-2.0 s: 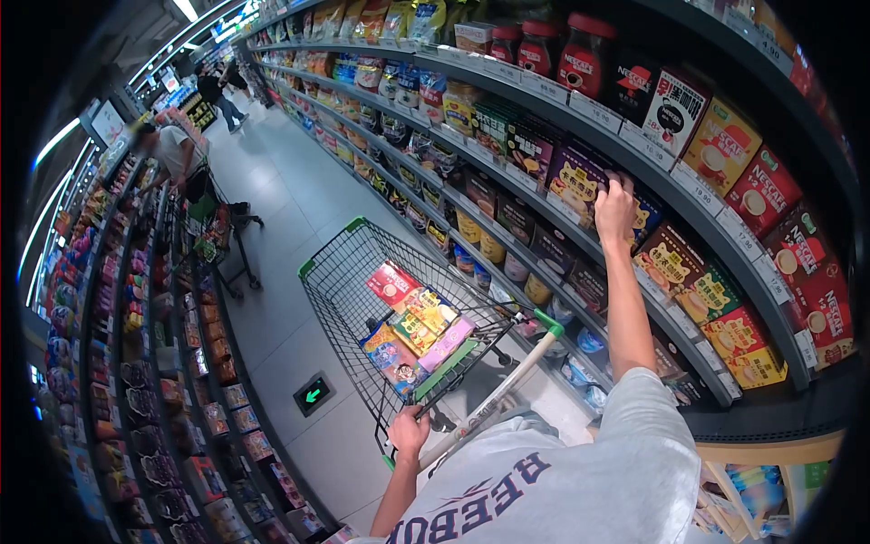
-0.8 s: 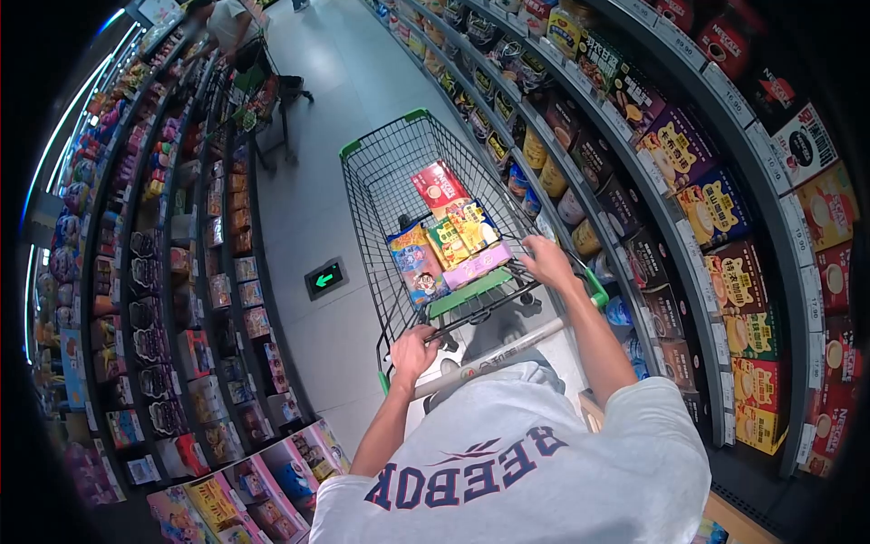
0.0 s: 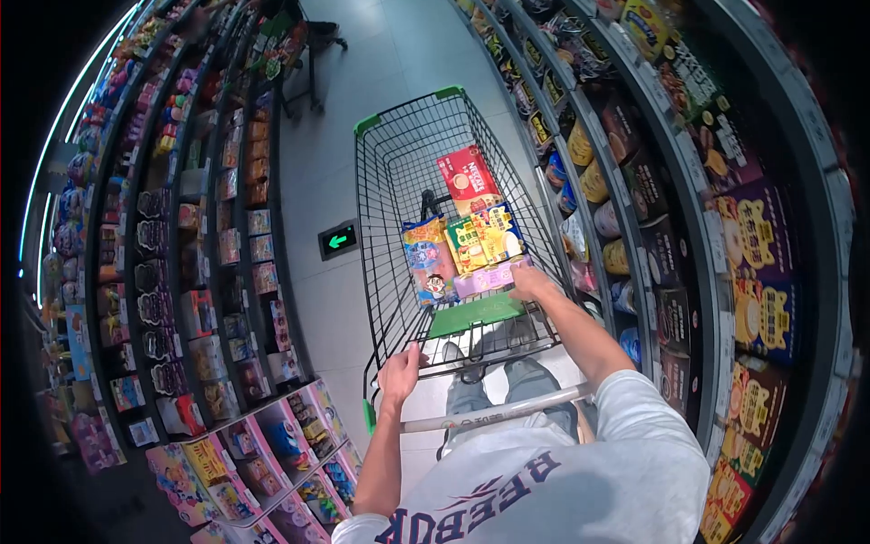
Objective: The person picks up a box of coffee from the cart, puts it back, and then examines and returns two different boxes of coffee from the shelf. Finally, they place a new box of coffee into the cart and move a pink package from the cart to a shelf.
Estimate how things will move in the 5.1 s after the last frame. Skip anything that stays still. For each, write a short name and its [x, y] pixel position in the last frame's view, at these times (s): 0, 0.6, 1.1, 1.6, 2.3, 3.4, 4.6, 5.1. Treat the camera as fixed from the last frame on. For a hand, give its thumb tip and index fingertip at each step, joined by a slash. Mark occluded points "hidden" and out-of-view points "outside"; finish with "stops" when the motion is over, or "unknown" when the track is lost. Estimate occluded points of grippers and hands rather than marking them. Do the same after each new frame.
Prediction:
blue and yellow coffee box: [499, 233] [499, 233] [490, 233] [498, 234] [523, 377] [532, 353] [574, 393] [567, 396]
wire shopping cart with green trim: [455, 238] [442, 232] [446, 234] [453, 239] [451, 266] stops
left hand: [414, 343]/[422, 361] [419, 345]/[421, 359] [418, 344]/[422, 359] [415, 344]/[415, 353] [501, 382]/[499, 336] [501, 375]/[490, 341] [530, 420]/[548, 426] [504, 382]/[499, 330]
right hand: [510, 297]/[514, 271] [497, 220]/[488, 196] [496, 215]/[487, 200] [512, 223]/[514, 206] [567, 346]/[585, 323] [584, 388]/[594, 365] [625, 417]/[605, 372] [620, 408]/[615, 374]

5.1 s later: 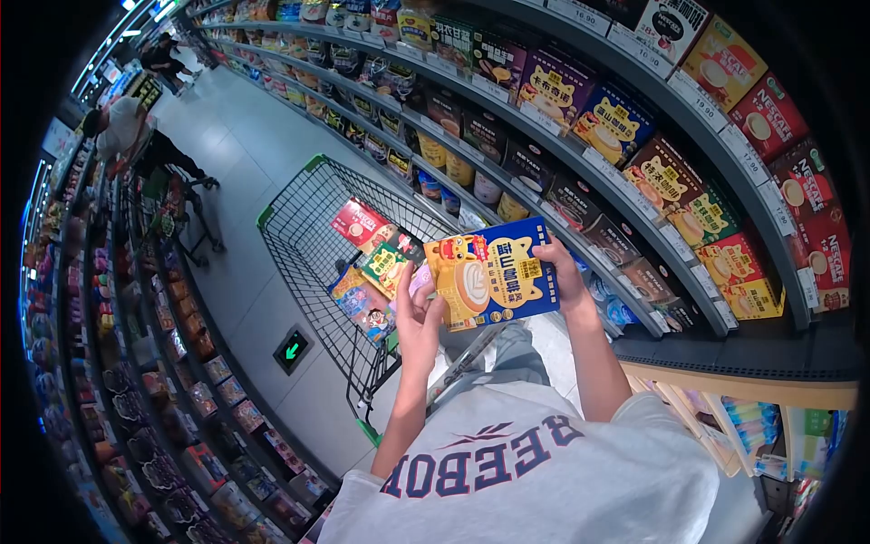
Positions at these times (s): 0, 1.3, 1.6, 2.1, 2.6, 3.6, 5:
blue and yellow coffee box: [492, 273] [602, 126] [603, 124] [599, 123] [601, 124] [598, 123] [608, 132]
left hand: [440, 300]/[410, 266] [490, 324]/[486, 303] [489, 325]/[485, 305] [488, 329]/[484, 310] [490, 329]/[485, 311] [469, 325]/[462, 306] [386, 364]/[385, 366]
right hand: [535, 246]/[515, 232] [624, 144]/[618, 114] [625, 139]/[621, 108] [616, 129]/[619, 101] [624, 124]/[622, 104] [616, 114]/[621, 92] [469, 267]/[473, 258]

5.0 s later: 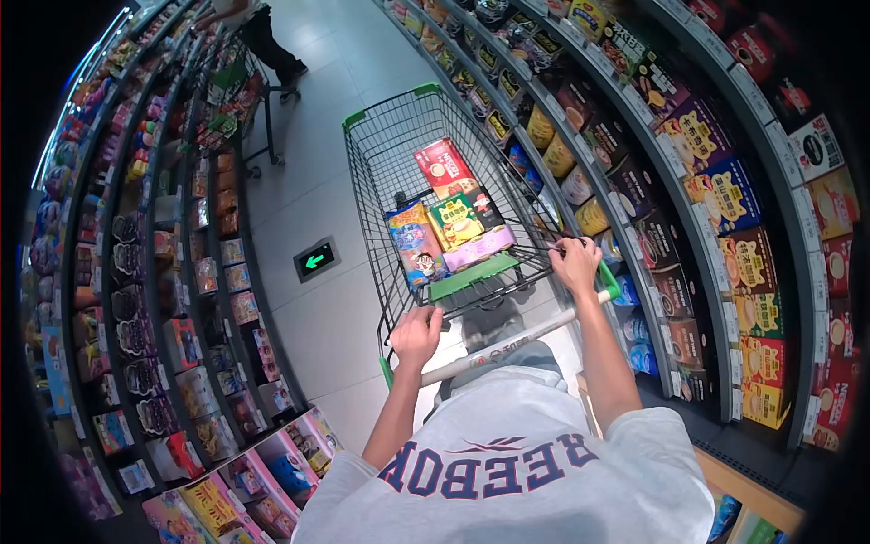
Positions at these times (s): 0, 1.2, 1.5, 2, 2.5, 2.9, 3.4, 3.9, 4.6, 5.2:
green and yellow coffee box: [455, 220] [455, 220] [455, 220] [453, 220] [456, 224] [456, 220] [517, 191] [695, 362] [780, 360] [768, 332]
wire shopping cart with green trim: [446, 220] [448, 211] [445, 202] [432, 190] [431, 185] [442, 188] [462, 209] [470, 234] [471, 247] [480, 246]
left hand: [439, 312]/[433, 314] [442, 306]/[435, 306] [426, 285]/[422, 300] [424, 288]/[418, 298] [426, 288]/[420, 296] [441, 298]/[437, 306] [450, 316]/[446, 322] [450, 322]/[443, 322] [453, 341]/[445, 340] [452, 343]/[445, 344]
right hand: [554, 254]/[560, 247] [547, 241]/[551, 227] [493, 250]/[489, 232] [466, 214]/[458, 194] [464, 202]/[448, 188] [465, 205]/[457, 200] [542, 199]/[553, 175] [705, 394]/[726, 387] [781, 384]/[798, 380] [780, 353]/[794, 348]

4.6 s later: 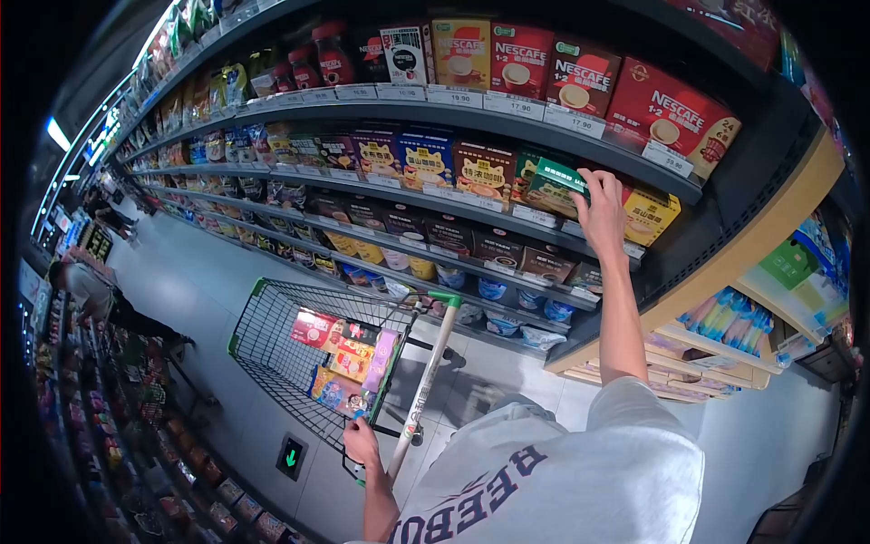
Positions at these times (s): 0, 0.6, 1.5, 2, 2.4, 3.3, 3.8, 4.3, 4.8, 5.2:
green and yellow coffee box: [555, 188] [539, 186] stops
left hand: [359, 419]/[360, 425] [361, 421]/[364, 427] [360, 420]/[363, 427] [361, 423]/[363, 427] [367, 437]/[370, 441] [374, 439]/[378, 442] [371, 440]/[374, 440] [372, 441]/[375, 439] [372, 441]/[375, 440] [376, 442]/[381, 444]
right hand: [575, 194]/[583, 171] [564, 182]/[569, 163] [564, 194]/[570, 185] [509, 247]/[520, 237] [426, 331]/[426, 323] [393, 376]/[388, 364] [362, 374]/[347, 360] [360, 369]/[343, 366] [362, 373]/[350, 364] [337, 361]/[330, 340]

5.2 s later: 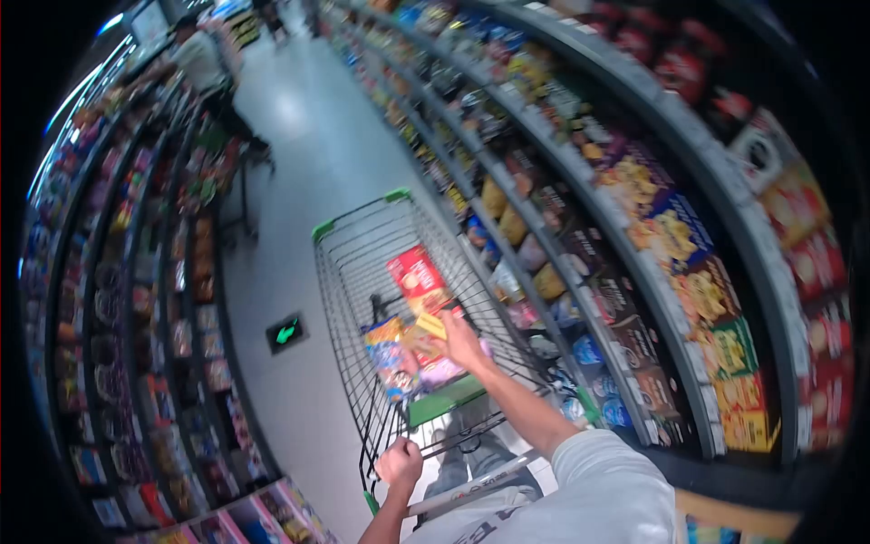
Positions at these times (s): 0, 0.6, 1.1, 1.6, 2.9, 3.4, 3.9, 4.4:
yellow Nescafe box: [428, 335] [630, 384] [842, 300] [810, 211] [797, 206] stops
wire shopping cart with green trim: [415, 324] [425, 363] [430, 372] [441, 368] [445, 359] stops
left hand: [408, 444]/[410, 446] [412, 449]/[410, 451] [413, 452]/[410, 452] [415, 450]/[412, 445] [424, 448]/[421, 445] stops
right hand: [430, 340]/[440, 316] [644, 412]/[675, 390] unknown

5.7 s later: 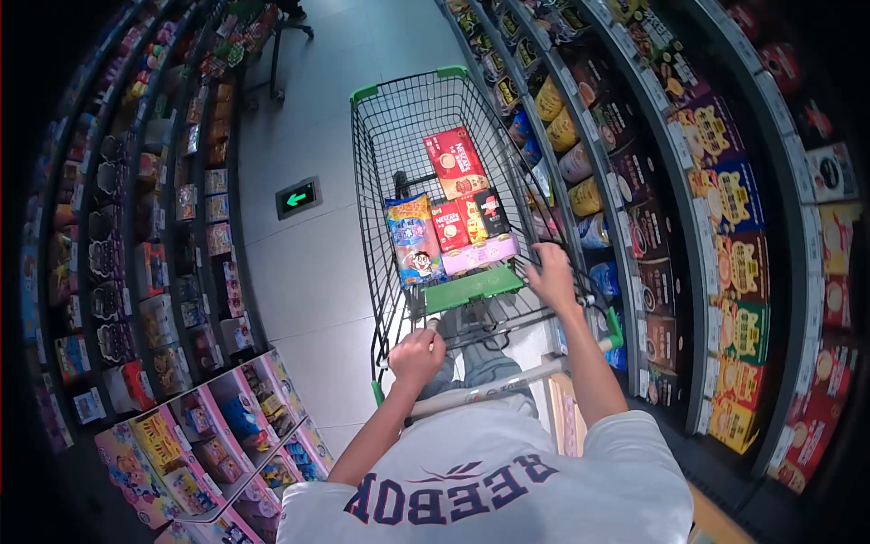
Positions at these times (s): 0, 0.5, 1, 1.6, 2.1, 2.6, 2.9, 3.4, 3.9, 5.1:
black Nescafe box: [491, 211] [489, 204] [492, 214] [491, 210] [553, 291] [765, 247] hidden hidden hidden hidden
wire shopping cart with green trim: [449, 224] [447, 192] [448, 191] [458, 204] [462, 228] [461, 239] [463, 219] [470, 187] [471, 172] [455, 166]
left hand: [436, 337]/[433, 341] [432, 335]/[434, 332] [432, 336]/[433, 329] [431, 333]/[431, 333] [431, 337]/[426, 341] [430, 329]/[425, 328] [429, 314]/[423, 317] [423, 287]/[417, 293] [419, 270]/[414, 276] [419, 264]/[415, 266]
right hand: [529, 268]/[536, 250] [486, 210]/[482, 192] [490, 201]/[482, 185] [513, 198]/[524, 190] [589, 302]/[601, 293] [787, 289]/[807, 279] unknown

